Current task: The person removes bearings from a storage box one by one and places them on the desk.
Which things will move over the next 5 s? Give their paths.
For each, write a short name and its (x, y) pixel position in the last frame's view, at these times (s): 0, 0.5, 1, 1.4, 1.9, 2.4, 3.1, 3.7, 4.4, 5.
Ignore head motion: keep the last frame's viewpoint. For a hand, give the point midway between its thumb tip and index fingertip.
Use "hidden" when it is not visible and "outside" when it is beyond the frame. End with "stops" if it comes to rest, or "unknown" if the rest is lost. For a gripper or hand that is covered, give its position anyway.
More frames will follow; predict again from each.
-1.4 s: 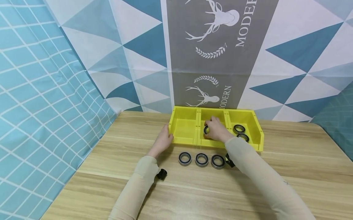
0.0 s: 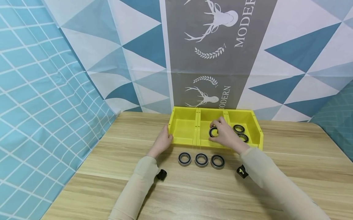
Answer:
black and silver ring bearing: (214, 132) (217, 139) (222, 144) (226, 149) (230, 157) (233, 162) stops
right hand: (207, 134) (210, 141) (214, 147) (218, 151) (223, 159) (226, 165) (226, 165) (226, 164) (225, 159) (237, 138)

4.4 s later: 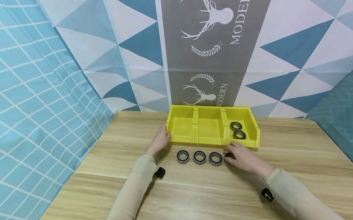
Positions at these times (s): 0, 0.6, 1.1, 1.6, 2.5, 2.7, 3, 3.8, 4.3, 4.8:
right hand: (223, 156) (234, 135) (234, 132) (233, 131) (232, 133) (232, 133) (232, 132) (233, 135) (232, 132) (231, 131)

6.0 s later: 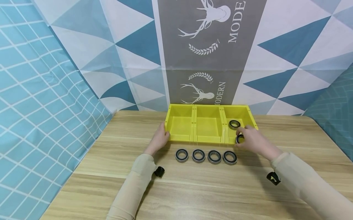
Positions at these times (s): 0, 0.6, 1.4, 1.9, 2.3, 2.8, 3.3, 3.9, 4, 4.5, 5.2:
black and silver ring bearing: (241, 139) (244, 150) (244, 156) (244, 156) stops
right hand: (235, 141) (237, 153) (238, 160) (237, 159) (236, 138) (231, 124) (228, 122) (226, 124) (226, 124) (228, 125) (229, 123)

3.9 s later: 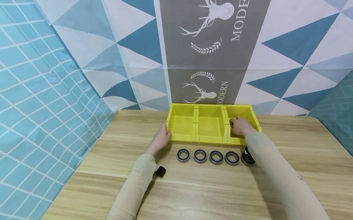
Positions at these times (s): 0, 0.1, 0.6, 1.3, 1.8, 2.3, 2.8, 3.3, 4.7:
black and silver ring bearing: (234, 125) (234, 125) (234, 125) (237, 124) (242, 125) (246, 131) (246, 143) (241, 156) (244, 172)
right hand: (228, 124) (229, 124) (230, 125) (232, 123) (235, 122) (238, 129) (237, 142) (234, 156) (236, 175)

